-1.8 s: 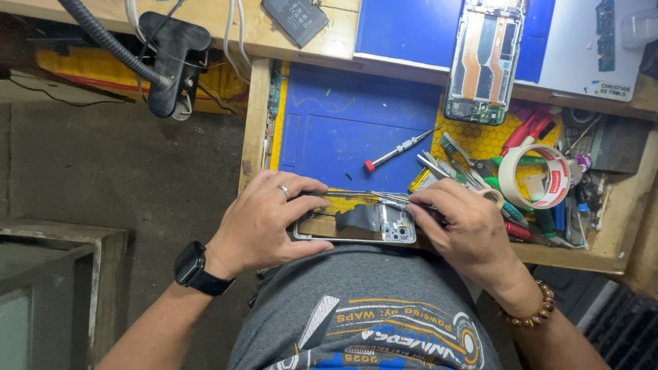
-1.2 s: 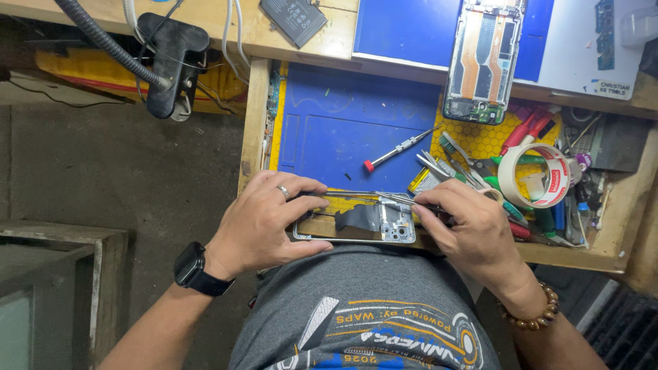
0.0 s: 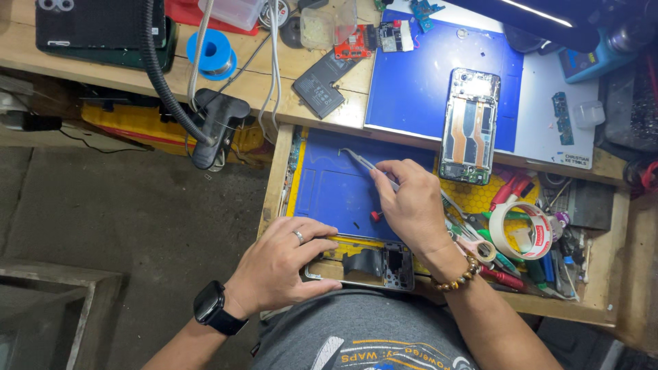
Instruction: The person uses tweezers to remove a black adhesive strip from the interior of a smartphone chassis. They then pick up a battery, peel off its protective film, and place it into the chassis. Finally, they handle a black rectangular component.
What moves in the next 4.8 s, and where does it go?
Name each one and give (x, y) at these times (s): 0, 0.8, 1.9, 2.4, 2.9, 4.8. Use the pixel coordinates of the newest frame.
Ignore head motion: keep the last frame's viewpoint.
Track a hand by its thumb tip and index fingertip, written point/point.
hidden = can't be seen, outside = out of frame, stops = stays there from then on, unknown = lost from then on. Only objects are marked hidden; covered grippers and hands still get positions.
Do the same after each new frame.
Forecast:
curved metal tweezers: (374, 171) (399, 220) (415, 241) (415, 242) stops
right hand: (375, 171)/(378, 168) (406, 225)/(405, 217) (425, 248)/(426, 240) (426, 248)/(426, 240) (427, 250)/(428, 241) (430, 255)/(429, 243)

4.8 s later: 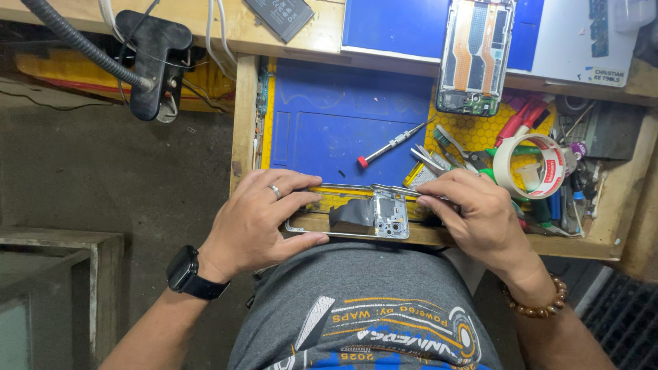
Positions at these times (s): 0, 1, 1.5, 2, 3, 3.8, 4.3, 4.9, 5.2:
right hand: (423, 201)/(422, 188) (427, 204)/(429, 193) (428, 206)/(429, 196) (428, 203)/(429, 193) (428, 204)/(430, 194) (424, 204)/(426, 195) (426, 205)/(428, 197) (427, 203)/(430, 194) (436, 201)/(440, 192)

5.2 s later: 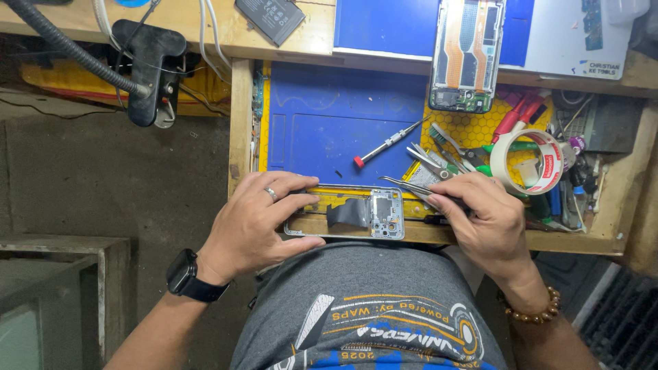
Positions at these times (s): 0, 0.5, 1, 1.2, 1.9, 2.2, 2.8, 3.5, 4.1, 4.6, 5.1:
curved metal tweezers: (418, 188) (431, 180) (525, 232) (595, 199) (581, 176) stops
roll of white tape: (526, 161) (526, 161) (526, 161) (526, 161) (526, 161) (527, 179) (448, 217) (374, 250) (374, 265) (374, 259) (388, 255)
pink-handled scissors: (440, 169) (440, 169) (440, 169) (440, 169) (440, 169) (440, 169) (440, 169) (444, 182) (448, 177) (477, 204) (479, 235)
left hand: (319, 245)/(311, 203) (323, 248)/(315, 199) (339, 209)/(340, 176) (377, 206)/(385, 185) (363, 182)/(376, 168) (390, 210)/(393, 196) (455, 207)/(457, 182) (393, 289)/(402, 213) (389, 301)/(405, 234) (393, 293)/(409, 224) (405, 288)/(415, 217)
right hand: (434, 196)/(437, 186) (447, 194)/(448, 180) (550, 241)/(548, 227) (605, 222)/(617, 207) (579, 199)/(595, 187) (525, 215)/(536, 201) (456, 271)/(467, 256) (476, 223)/(497, 195) (480, 217)/(495, 190) (518, 237)/(526, 206) (512, 269)/(501, 224)

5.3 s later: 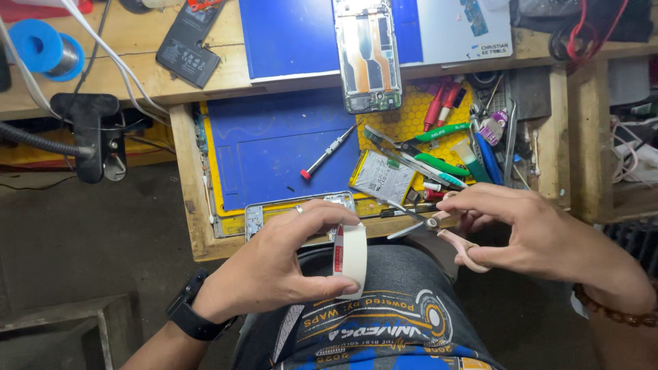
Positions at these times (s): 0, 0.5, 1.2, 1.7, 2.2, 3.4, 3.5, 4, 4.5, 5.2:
curved metal tweezers: (511, 142) (511, 142) (511, 142) (511, 142) (511, 142) (511, 142) (511, 142) (550, 127) (365, 200) (345, 204)
roll of white tape: (350, 260) (353, 261) (255, 163) (249, 157) stops
pink-handled scissors: (434, 224) (430, 201) (414, 195) (389, 207) (382, 212) (415, 168) stops
thin sliver of adhesive tape: hidden hidden hidden hidden (334, 202) (300, 187) (294, 188) (298, 190) (301, 204) (303, 211)
left hand: (353, 291)/(355, 223) (356, 295)/(362, 223) (267, 188)/(270, 148) (312, 192)/(311, 183) (330, 208)/(329, 202) (287, 199)/(288, 188) (281, 202)/(283, 190) (286, 206)/(288, 193) (290, 215)/(290, 206) (294, 223)/(288, 215)
right hand: (469, 252)/(443, 203) (451, 225)/(448, 179) (433, 221)/(429, 175) (408, 229)/(400, 183) (400, 235)/(391, 191) (483, 167)/(493, 153) (506, 147)/(522, 137) (533, 139)/(542, 129) (375, 208)/(374, 194) (362, 209)/(355, 196)

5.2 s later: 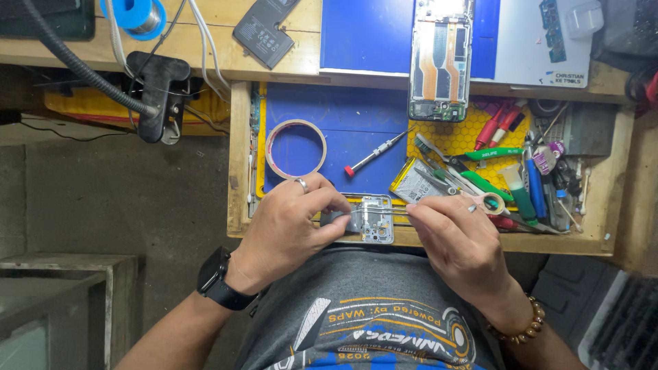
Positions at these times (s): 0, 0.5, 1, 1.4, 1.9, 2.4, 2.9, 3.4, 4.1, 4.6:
silver smartphone chassis frame: (337, 219) (337, 219) (338, 217) (337, 217) (343, 223) (351, 245) stops
curved metal tweezers: (397, 211) (396, 212) (406, 199) (400, 193) (400, 189) (398, 207) (392, 217) stops
thin sliver of adhesive tape: (356, 210) (356, 211) (357, 195) (354, 193) hidden hidden hidden hidden hidden hidden
left hand: (344, 219)/(341, 210) (344, 220)/(339, 211) (335, 253)/(333, 191) (335, 256)/(331, 193) (339, 258)/(335, 195) (339, 281)/(339, 204) (340, 278)/(344, 216) (337, 280)/(341, 230) (339, 279)/(343, 230) (339, 279)/(346, 230)
right hand: (413, 219)/(413, 205) (414, 219)/(412, 208) (428, 210)/(422, 198) (419, 200)/(413, 191) (418, 195)/(409, 184) (418, 211)/(408, 203) (412, 224)/(405, 215) stops

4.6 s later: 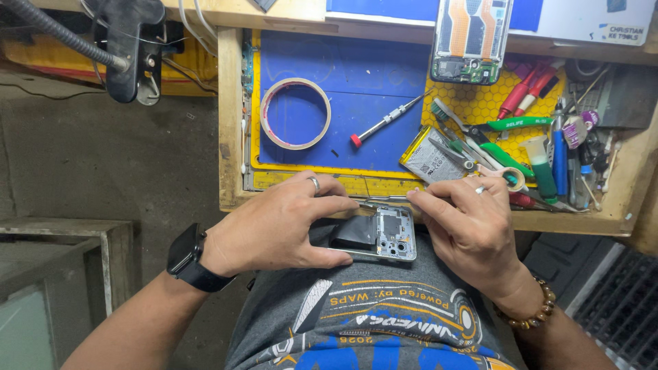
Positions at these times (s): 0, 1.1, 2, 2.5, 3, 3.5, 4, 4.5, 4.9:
right hand: (423, 209)/(413, 197) (422, 207)/(414, 197) (420, 210)/(414, 199) (418, 211)/(411, 200) (426, 209)/(427, 199) stops

